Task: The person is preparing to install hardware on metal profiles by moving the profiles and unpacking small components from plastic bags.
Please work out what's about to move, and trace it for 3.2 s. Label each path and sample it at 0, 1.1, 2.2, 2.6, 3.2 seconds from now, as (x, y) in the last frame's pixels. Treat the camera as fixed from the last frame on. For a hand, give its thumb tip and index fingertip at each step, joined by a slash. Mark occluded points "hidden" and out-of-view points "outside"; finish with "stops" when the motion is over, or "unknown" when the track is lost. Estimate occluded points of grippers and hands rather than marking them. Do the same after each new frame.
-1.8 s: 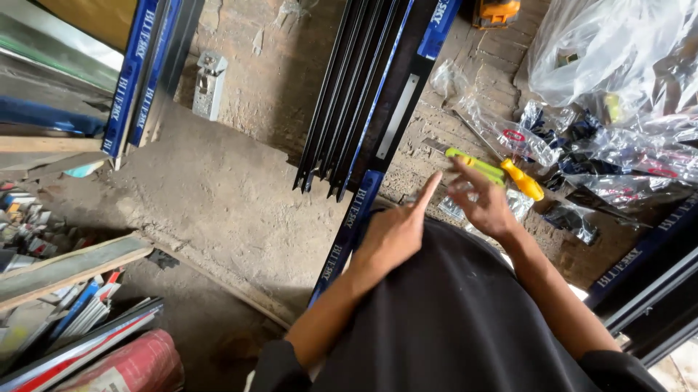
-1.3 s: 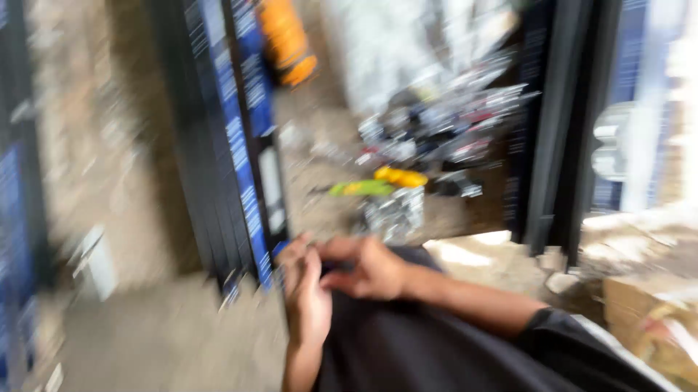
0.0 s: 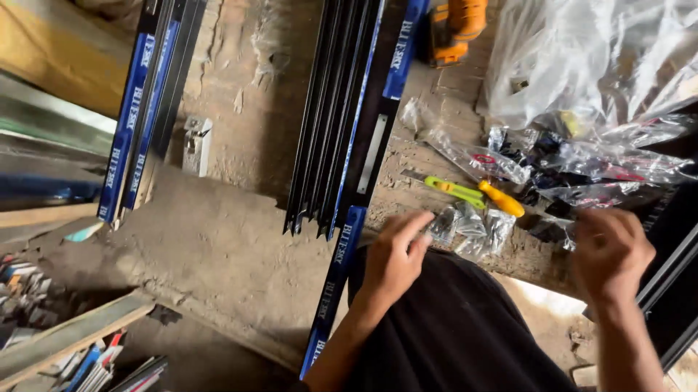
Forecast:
large translucent white plastic bag: (589, 60) (589, 60) (589, 60) (589, 60) (623, 40)
left hand: (422, 232)/(426, 213) (363, 228)/(351, 199) (460, 235)/(458, 218) (465, 197)/(464, 182) (547, 87)/(572, 76)
right hand: (580, 226)/(576, 206) (446, 219)/(432, 202) (511, 239)/(516, 222) (530, 118)/(619, 82) (551, 146)/(558, 151)

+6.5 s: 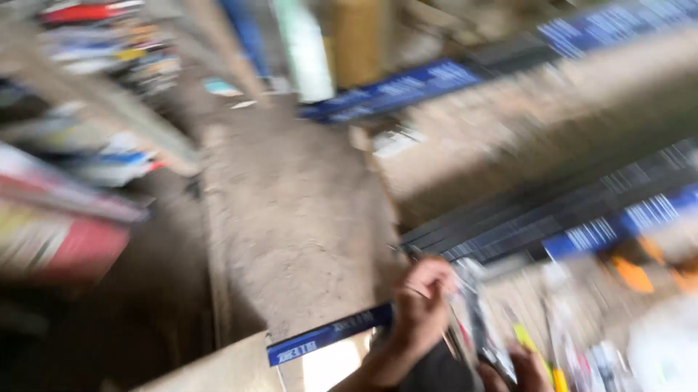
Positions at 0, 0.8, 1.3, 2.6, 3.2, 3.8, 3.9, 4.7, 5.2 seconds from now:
clear plastic sleeve with red logo: (480, 321) (565, 354) (583, 381) outside outside outside (626, 385) (559, 315) (586, 332)
long black metal latch: (483, 332) (549, 345) hidden outside outside (615, 386) (592, 357) (557, 273) (565, 333)
left hand: (453, 274)/(454, 273) (519, 283)/(534, 275) (567, 363)/(610, 365) (493, 315)/(491, 316) outside outside (615, 354)/(609, 362) (548, 216)/(548, 229) (592, 362)/(590, 346)
right hand: (479, 372)/(499, 349) outside (531, 384)/(568, 346) outside outside outside/(666, 391) outside/(632, 372) (546, 378)/(558, 367) outside/(591, 376)

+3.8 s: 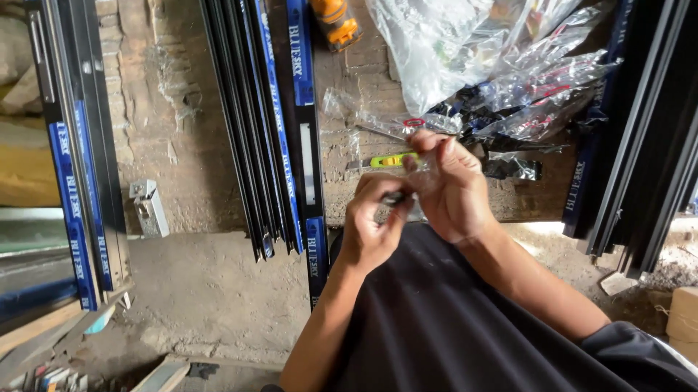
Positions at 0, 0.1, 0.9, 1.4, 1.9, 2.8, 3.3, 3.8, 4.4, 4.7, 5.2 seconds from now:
clear plastic sleeve with red logo: (420, 180) (401, 183) (352, 176) (356, 181) (382, 137) (291, 152) (291, 152) (305, 143) (485, 125) stops
long black metal latch: (395, 198) (372, 197) (274, 202) (347, 206) (295, 239) (347, 229) (353, 234) (375, 208) (402, 178) (352, 232) (345, 227)
small clear zip bag: hidden hidden hidden hidden (316, 196) (390, 203) (386, 215) (411, 231) (429, 198) (410, 202) (377, 208)
left hand: (409, 194)/(409, 185) (370, 181)/(377, 188) (191, 210)/(211, 209) (379, 195)/(371, 182) (296, 201)/(303, 203) (373, 211)/(372, 220) (385, 221)/(383, 213) (315, 160)/(295, 144) (428, 171)/(418, 173) (384, 214)/(373, 216) (377, 216)/(373, 215)
right hand: (447, 139)/(420, 147) (428, 149)/(404, 157) (408, 210)/(404, 193) (418, 214)/(409, 182) (455, 170)/(452, 138) (401, 182)/(398, 183) (393, 210)/(393, 194) (412, 230)/(401, 211) (433, 202)/(434, 197) (380, 233)/(375, 222) (380, 221)/(381, 191)

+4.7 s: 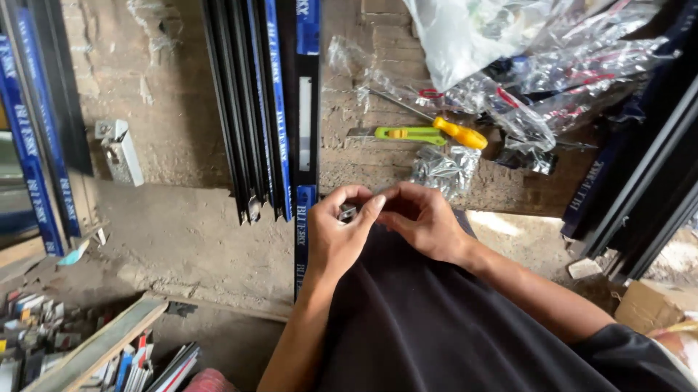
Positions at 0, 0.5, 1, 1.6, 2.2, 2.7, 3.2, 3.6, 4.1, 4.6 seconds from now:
long black metal latch: (348, 212) (340, 204) (342, 207) (339, 218) (335, 170) (354, 135) stops
small clear zip bag: (415, 184) (378, 189) (381, 201) (380, 211) (384, 206) (467, 179) (394, 212) (370, 206) stops
left hand: (387, 198)/(374, 197) (377, 198)/(373, 195) (378, 196)/(377, 201) (366, 215)/(366, 208) (322, 148)/(303, 138) (361, 177)/(363, 192) (387, 225)/(389, 217) (381, 222)/(378, 220) (389, 225)/(374, 223) (376, 218)/(369, 212)
right hand: (378, 215)/(374, 204) (380, 203)/(385, 169) (386, 201)/(396, 162) (368, 209)/(375, 168) (385, 208)/(384, 203) (472, 179)/(462, 165) (392, 210)/(393, 182) (382, 211)/(377, 211) (388, 212)/(386, 210) (386, 206)/(381, 205)

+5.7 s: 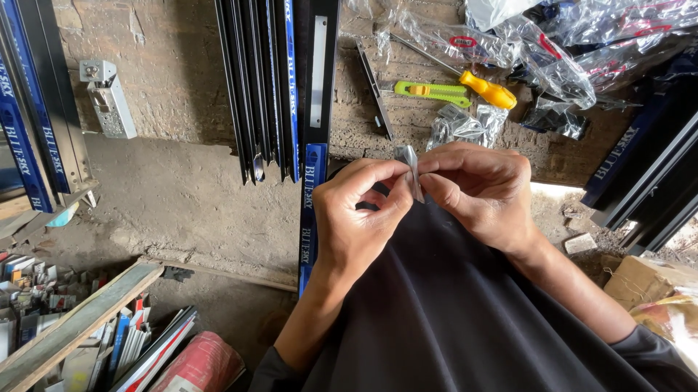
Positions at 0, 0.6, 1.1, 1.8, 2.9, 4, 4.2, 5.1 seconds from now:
small clear zip bag: (410, 169) (415, 170) (416, 171) (422, 169) (423, 163) (497, 183) (491, 173) (468, 163)
left hand: (407, 174)/(409, 170) (410, 175)/(414, 172) (412, 177)/(415, 175) (418, 176)/(424, 173) (405, 184)/(412, 186) (496, 176)/(495, 173) (491, 158)/(485, 165) (448, 137)/(455, 156)
right hand: (419, 175)/(416, 173) (420, 179)/(420, 171) (423, 181)/(422, 171) (430, 181)/(427, 170) (425, 182)/(420, 185) (497, 187)/(503, 193) (492, 182)/(501, 190) (488, 170)/(498, 161)

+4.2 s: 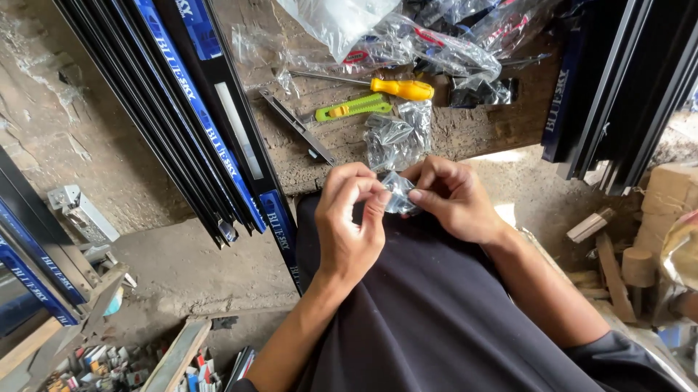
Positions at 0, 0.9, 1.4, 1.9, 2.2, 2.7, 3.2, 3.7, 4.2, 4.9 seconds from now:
small clear zip bag: (398, 194) (366, 197) (369, 225) (385, 228) (393, 208) (441, 163) (477, 142) (439, 134) (355, 142) (430, 146)
small black metal strike plate: hidden hidden hidden (380, 249) (374, 225) (414, 163) (439, 152) (399, 140) (316, 163) (325, 176)
left hand: (384, 187)/(382, 194) (326, 188)/(343, 201) (345, 191)/(353, 209) (354, 208)/(362, 226) (338, 201)/(352, 210) (310, 108)/(307, 98) (299, 104)/(305, 106) (395, 141)/(395, 136) (332, 160)/(330, 151) (318, 167)/(321, 120)
right hand: (408, 197)/(420, 201) (396, 190)/(403, 179) (388, 233)/(336, 164) (364, 248)/(343, 182) (366, 219)/(339, 192) (408, 164)/(407, 160) (440, 147)/(442, 138) (408, 137)/(410, 133) (350, 154)/(351, 153) (401, 150)/(388, 140)

